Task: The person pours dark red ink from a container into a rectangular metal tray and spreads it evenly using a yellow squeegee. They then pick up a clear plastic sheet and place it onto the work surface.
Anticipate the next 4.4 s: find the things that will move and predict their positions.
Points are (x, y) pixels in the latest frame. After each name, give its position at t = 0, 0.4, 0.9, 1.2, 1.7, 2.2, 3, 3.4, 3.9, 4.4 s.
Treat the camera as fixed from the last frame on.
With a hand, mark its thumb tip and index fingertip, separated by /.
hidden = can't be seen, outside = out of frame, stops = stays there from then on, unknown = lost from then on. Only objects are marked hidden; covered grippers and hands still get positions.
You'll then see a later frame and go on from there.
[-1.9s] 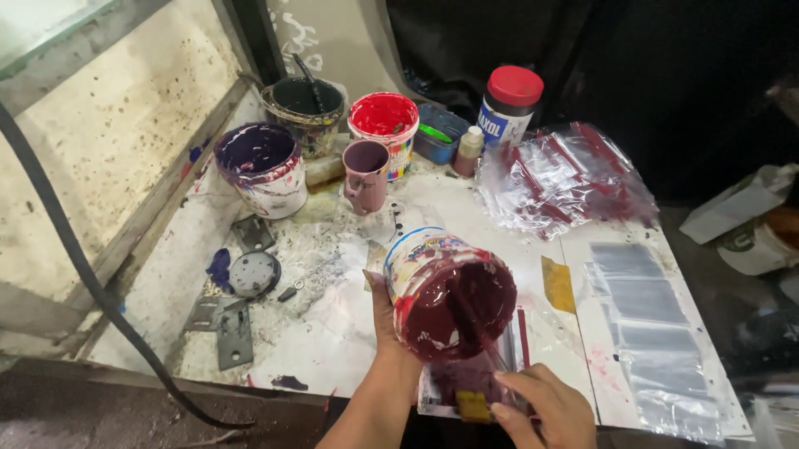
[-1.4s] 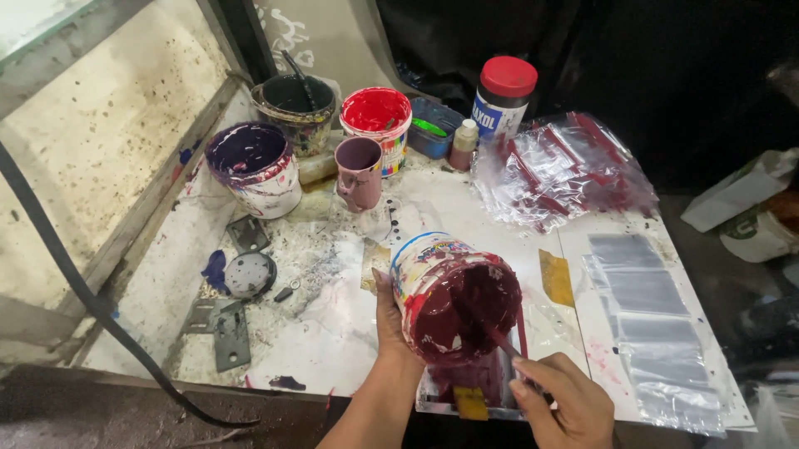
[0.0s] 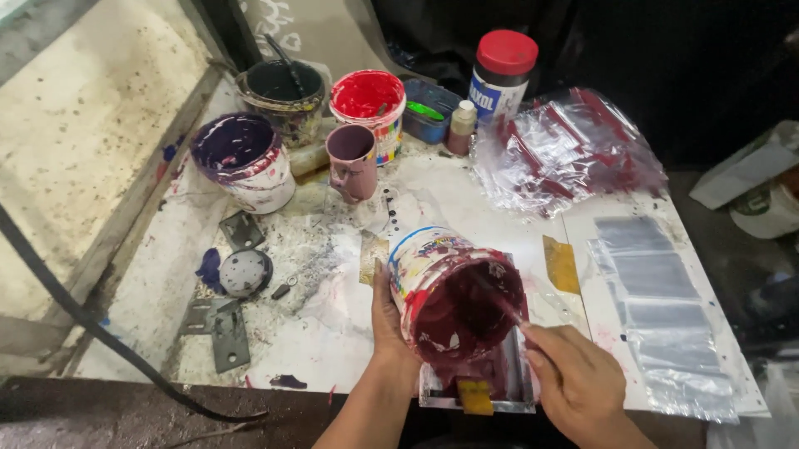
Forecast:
ink-covered stirring stick: (506, 307) (485, 343) (502, 345) (494, 344) (511, 331) (526, 318) (493, 337) (510, 317) (500, 317) (495, 339)
right hand: (531, 349)/(526, 327) (525, 374)/(513, 355) (527, 361)/(517, 347) (527, 367)/(515, 351) (535, 356)/(526, 337) (564, 366)/(557, 340) (537, 369)/(523, 344) (531, 349)/(525, 328) (539, 356)/(532, 333) (518, 361)/(510, 348)

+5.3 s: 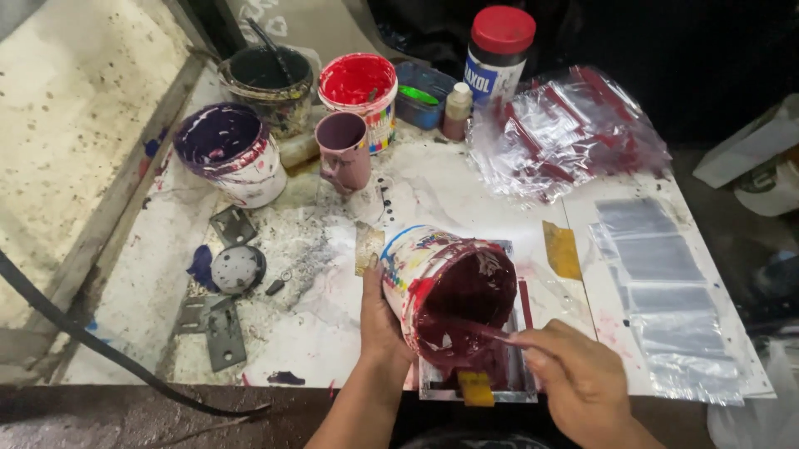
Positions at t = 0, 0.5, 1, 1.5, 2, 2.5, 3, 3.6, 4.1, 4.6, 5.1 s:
ink-covered stirring stick: (484, 332) (495, 327) (502, 315) (509, 303) (500, 327) (490, 336) (491, 335) (491, 334) (494, 333) (506, 326) (520, 318)
right hand: (534, 354)/(513, 338) (528, 348)/(513, 331) (535, 341)/(528, 320) (546, 340)/(535, 318) (552, 356)/(533, 335) (541, 364)/(519, 346) (532, 361)/(510, 342) (545, 360)/(525, 340) (526, 360)/(516, 343) (528, 357)/(519, 342) (577, 349)/(559, 330)

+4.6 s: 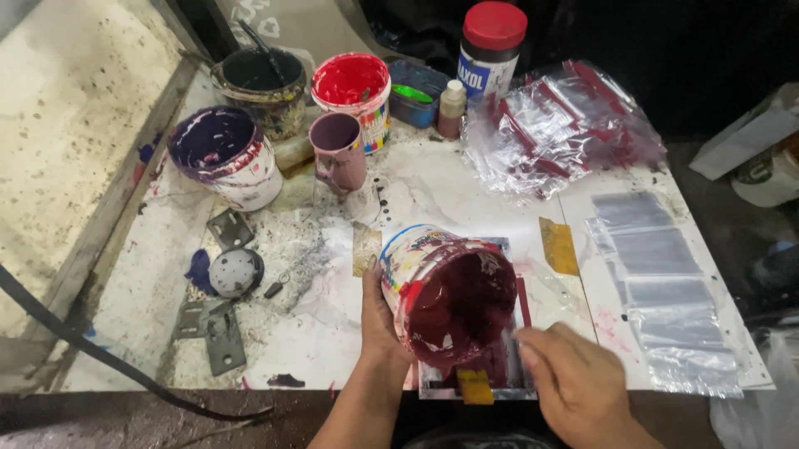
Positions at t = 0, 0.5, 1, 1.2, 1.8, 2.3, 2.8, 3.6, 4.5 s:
white tub of dark red ink: (448, 293) (437, 287) (421, 283) (421, 283) (413, 277) (398, 274) (395, 275) stops
ink-covered stirring stick: (502, 322) (515, 314) (513, 306) (513, 305) (517, 300) (539, 280) (514, 282) (502, 280) (514, 278)
left hand: (379, 259)/(414, 254) (365, 261)/(397, 250) (349, 260)/(383, 247) (350, 262)/(380, 250) (342, 264)/(378, 246) (326, 264)/(364, 248) (321, 267)/(359, 247) (320, 270)/(356, 248) (320, 269)/(354, 252)
right hand: (524, 352)/(515, 338) (573, 343)/(555, 325) (594, 346)/(575, 327) (600, 349)/(583, 325) (597, 327)/(579, 314) (623, 308)/(605, 298) (569, 299)/(556, 289) (542, 290)/(536, 286) (560, 297)/(552, 287)

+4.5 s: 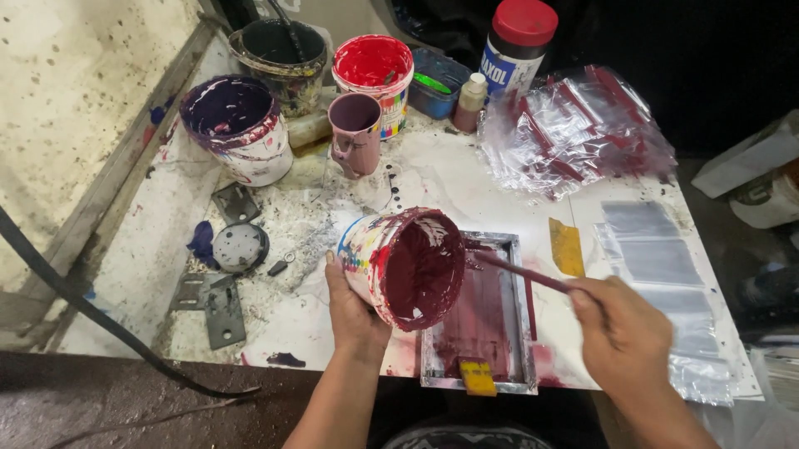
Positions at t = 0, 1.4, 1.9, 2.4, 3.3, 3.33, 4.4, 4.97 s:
white tub of dark red ink: (404, 268) (399, 261) (397, 264) (400, 264) (439, 265) (439, 265) (466, 151) (462, 156)
ink-covered stirring stick: (528, 274) (545, 264) (515, 278) (516, 279) (481, 304) (476, 302) (504, 150) (504, 150)
left hand: (332, 251)/(365, 237) (324, 249)/(363, 241) (325, 253)/(361, 241) (329, 252)/(365, 242) (360, 240)/(396, 229) (360, 239)/(396, 228) (417, 160)/(426, 167) (405, 213)/(401, 205)
right hand: (575, 296)/(566, 286) (623, 292)/(606, 282) (568, 294)/(556, 286) (565, 297)/(554, 287) (517, 342)/(506, 321) (520, 347)/(513, 314) (498, 201)/(497, 187) (520, 245)/(519, 219)

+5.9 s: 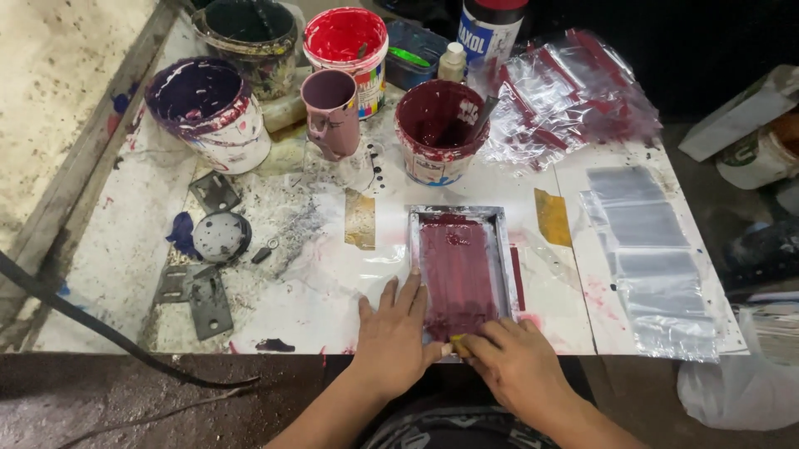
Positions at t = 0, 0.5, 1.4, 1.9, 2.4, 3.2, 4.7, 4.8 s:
yellow squeegee: (459, 343) (480, 251) (456, 230) (464, 290) (475, 248) (462, 240) (460, 250) (460, 240)
left hand: (449, 343)/(422, 288) (455, 355)/(426, 283) (459, 360)/(425, 280) stops
right hand: (470, 352)/(463, 342) (488, 257)/(487, 257) (459, 226)/(459, 229) (468, 296)/(463, 289) (476, 252)/(471, 246) (468, 241)/(463, 238) (464, 252)/(467, 251) (465, 240)/(462, 241)

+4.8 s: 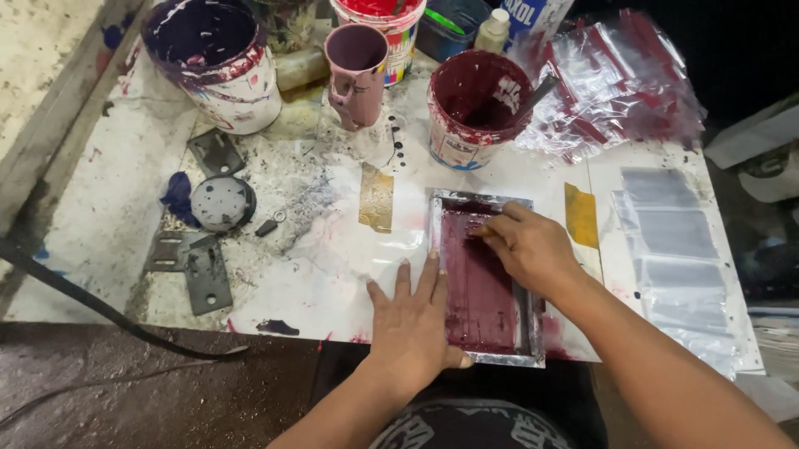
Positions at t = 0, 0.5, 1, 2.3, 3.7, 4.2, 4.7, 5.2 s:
yellow squeegee: (481, 232) (482, 341) (501, 261) (476, 347) (487, 352) stops
rectangular metal screen frame tray: (484, 277) (484, 277) (484, 277) (484, 277) (485, 276) (482, 279) (483, 278) (399, 264)
left hand: (472, 363)/(442, 271) (472, 362)/(443, 272) (472, 363)/(442, 272) (469, 361)/(441, 272) (444, 281)/(420, 280) (438, 282)/(422, 287) (431, 281)/(417, 296) (350, 274)/(337, 283)
right hand: (488, 233)/(484, 233) (492, 351)/(491, 349) (502, 261)/(497, 259) (482, 357)/(478, 346) (593, 316)/(595, 299) stops

